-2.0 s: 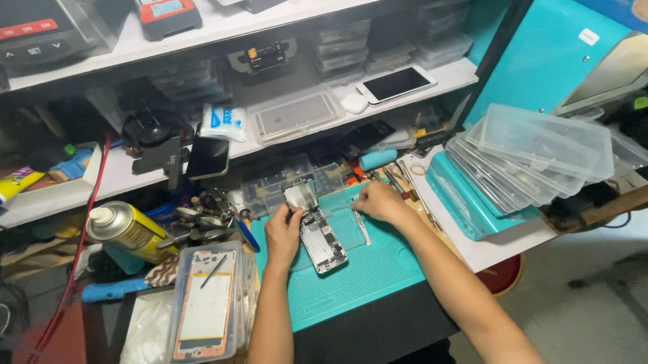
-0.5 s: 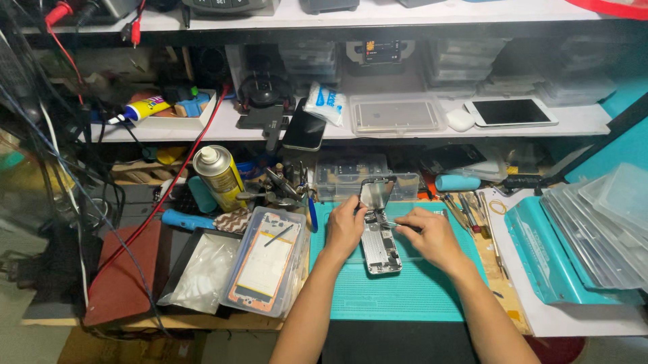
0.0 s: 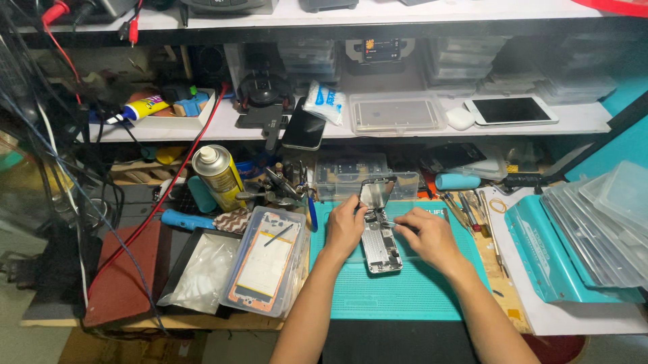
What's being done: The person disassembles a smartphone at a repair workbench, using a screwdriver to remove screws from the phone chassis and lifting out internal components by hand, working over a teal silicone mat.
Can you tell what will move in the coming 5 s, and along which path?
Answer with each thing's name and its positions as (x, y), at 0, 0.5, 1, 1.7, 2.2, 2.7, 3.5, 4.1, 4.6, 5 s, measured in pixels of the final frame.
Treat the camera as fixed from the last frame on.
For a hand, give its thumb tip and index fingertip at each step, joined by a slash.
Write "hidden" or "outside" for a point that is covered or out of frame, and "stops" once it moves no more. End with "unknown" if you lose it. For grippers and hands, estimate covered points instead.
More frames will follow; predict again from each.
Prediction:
silver phone chassis: (381, 246) (383, 241) (384, 242) (382, 239) (379, 240) (376, 240) (377, 231) (370, 236) stops
phone screen assembly: (377, 193) (380, 189) (380, 189) (379, 186) (375, 186) (372, 186) (372, 179) (363, 184) stops
metal tweezers: (403, 225) (403, 224) (403, 222) (396, 220) (395, 220) (394, 220) (392, 210) (389, 215) (395, 214) (386, 217)
left hand: (364, 208)/(360, 207) (367, 205)/(362, 204) (367, 205)/(362, 204) (366, 202)/(359, 202) (363, 202)/(357, 202) (360, 202)/(353, 202) (362, 196)/(355, 195) (357, 200)/(350, 196) stops
right hand: (397, 229)/(397, 220) (399, 226)/(400, 220) (399, 226)/(399, 220) (395, 225)/(398, 219) (395, 224)/(396, 218) (393, 221)/(395, 217) (392, 213)/(397, 209) (387, 217)/(391, 212) (395, 216)/(395, 210) (383, 219)/(383, 212)

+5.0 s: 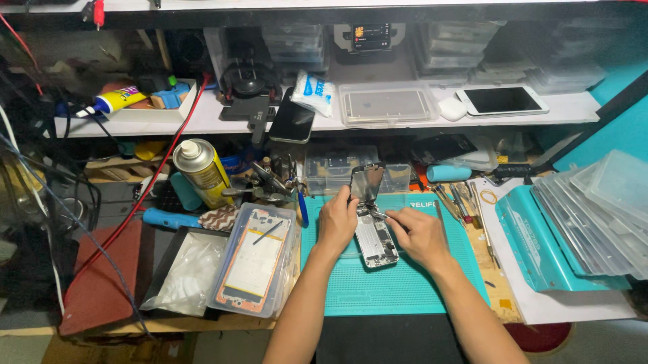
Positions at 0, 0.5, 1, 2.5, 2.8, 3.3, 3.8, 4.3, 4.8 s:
silver phone chassis: (376, 241) (375, 243) (373, 242) (419, 249) (419, 251) (372, 205) (371, 213) (420, 206) (402, 210)
phone screen assembly: (367, 183) (366, 184) (364, 183) (447, 199) (464, 203) (402, 212) (386, 234) stops
metal tweezers: (391, 217) (389, 220) (384, 219) (522, 211) (538, 212) (457, 208) (414, 218) (454, 200) (457, 220)
left hand: (356, 199)/(350, 198) (355, 201)/(349, 200) (353, 201)/(347, 200) (410, 238)/(390, 226) (403, 246)/(393, 227) (351, 206)/(338, 185) (350, 210)/(337, 186) (424, 205)/(419, 185) (404, 203)/(403, 189)
right hand: (388, 220)/(388, 212) (386, 221)/(386, 215) (383, 222)/(386, 217) (504, 213)/(501, 215) (521, 219)/(517, 221) (452, 213)/(449, 207) (411, 230)/(408, 229) (440, 204)/(436, 211) (460, 229)/(465, 228)

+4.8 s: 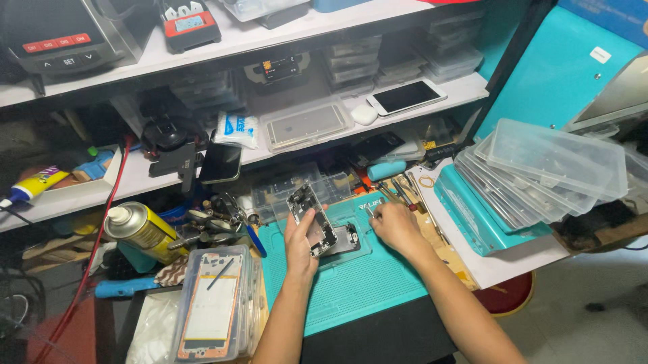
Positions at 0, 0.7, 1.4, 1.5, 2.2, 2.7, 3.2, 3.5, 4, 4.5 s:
silver phone chassis: (312, 219) (297, 223) (280, 218) (277, 217) (274, 216) (278, 215) (274, 217) (276, 218) (280, 218) (274, 216)
metal tweezers: (372, 213) (376, 231) hidden hidden hidden hidden hidden hidden hidden hidden
thin brass-handled screwdriver: hidden hidden (321, 202) (317, 204) (314, 212) (308, 212) (308, 214) (310, 214) (310, 215) (320, 210)
left hand: (311, 213)/(310, 200) (298, 214)/(296, 200) (292, 212)/(283, 197) (289, 210)/(281, 195) (287, 210)/(282, 197) (283, 215)/(280, 204) (282, 215)/(279, 205) (283, 217)/(278, 204) (282, 218)/(278, 204) (287, 215)/(286, 204)
right hand: (373, 221)/(379, 219) (383, 200)/(389, 196) (319, 204)/(310, 198) (310, 205)/(306, 198) (306, 212)/(306, 206) (310, 209)/(309, 215) (308, 216)/(307, 209) (310, 206)/(318, 224) (313, 207)/(309, 216) (315, 213)/(317, 210)

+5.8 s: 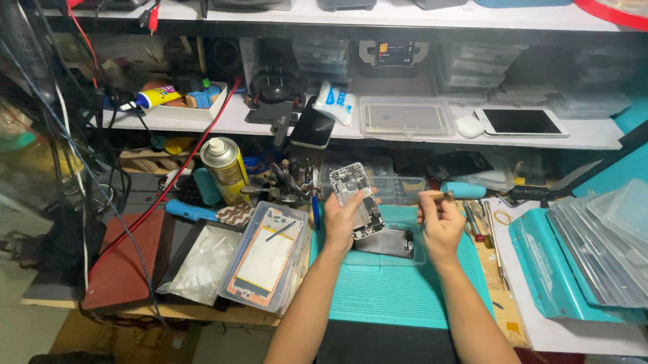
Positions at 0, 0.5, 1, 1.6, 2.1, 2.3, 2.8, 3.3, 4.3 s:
silver phone chassis: (356, 200) (370, 212) (375, 216) (376, 216) (378, 213) (382, 204) (392, 201) (382, 209) (377, 211)
thin brass-handled screwdriver: (433, 197) (417, 207) (415, 209) (417, 206) (420, 206) (421, 201) (424, 204) (411, 210) (404, 206)
left hand: (361, 192)/(364, 184) (377, 202)/(371, 173) (383, 208)/(381, 178) (384, 208)/(383, 178) (385, 210)/(388, 181) (385, 210)/(393, 181) (380, 215)/(391, 183) (376, 221)/(383, 189) (369, 222)/(378, 192)
right hand: (424, 196)/(421, 194) (411, 207)/(411, 199) (408, 205)/(408, 198) (411, 204)/(412, 197) (414, 204)/(415, 198) (419, 200)/(415, 200) (417, 206)/(417, 199) (413, 202)/(406, 210) (409, 204)/(403, 208)

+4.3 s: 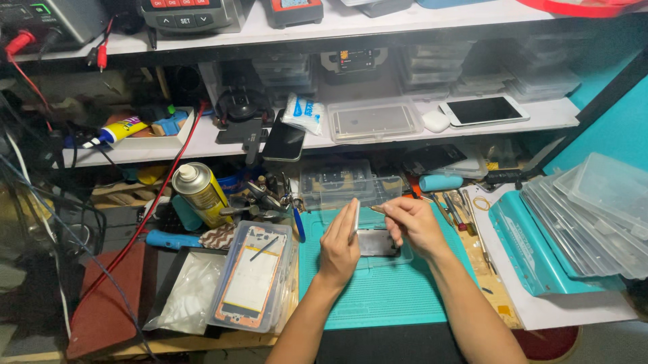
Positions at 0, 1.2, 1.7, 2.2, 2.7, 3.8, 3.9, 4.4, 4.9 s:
silver phone chassis: (355, 218) (335, 227) (351, 234) stops
thin brass-handled screwdriver: (383, 209) (396, 200) (392, 213) (393, 212) (389, 214) stops
left hand: (349, 229)/(353, 200) (338, 213)/(335, 200) (355, 219)/(351, 196) stops
right hand: (387, 206)/(382, 211) (390, 202)/(392, 201) (384, 212)/(384, 204) (384, 212)/(384, 205) (381, 214)/(380, 205) stops

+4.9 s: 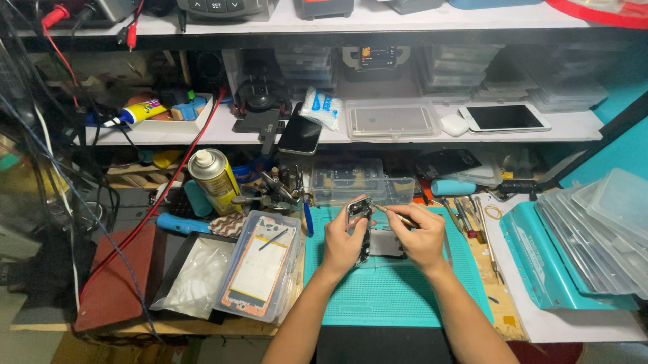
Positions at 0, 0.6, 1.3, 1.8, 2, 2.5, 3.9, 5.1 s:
silver phone chassis: (360, 229) (379, 229) (380, 229) (378, 227) (379, 227) (374, 226) (343, 221) (356, 226)
thin brass-handled screwdriver: (397, 215) (402, 216) (407, 212) (405, 212) (407, 213) (400, 210) (400, 205) (420, 203)
left hand: (365, 219)/(364, 196) (382, 244)/(381, 203) (383, 244)/(384, 203) (382, 243)/(382, 200) (382, 242)/(382, 201) (379, 240)/(378, 199) (335, 206)/(345, 197) (353, 211)/(355, 203)
right hand: (389, 214)/(390, 208) (407, 211)/(399, 221) (410, 214)/(403, 210) (408, 206)/(405, 217) (413, 204)/(402, 213) (410, 209)/(401, 212) (390, 208)/(389, 212) (415, 198)/(410, 202)

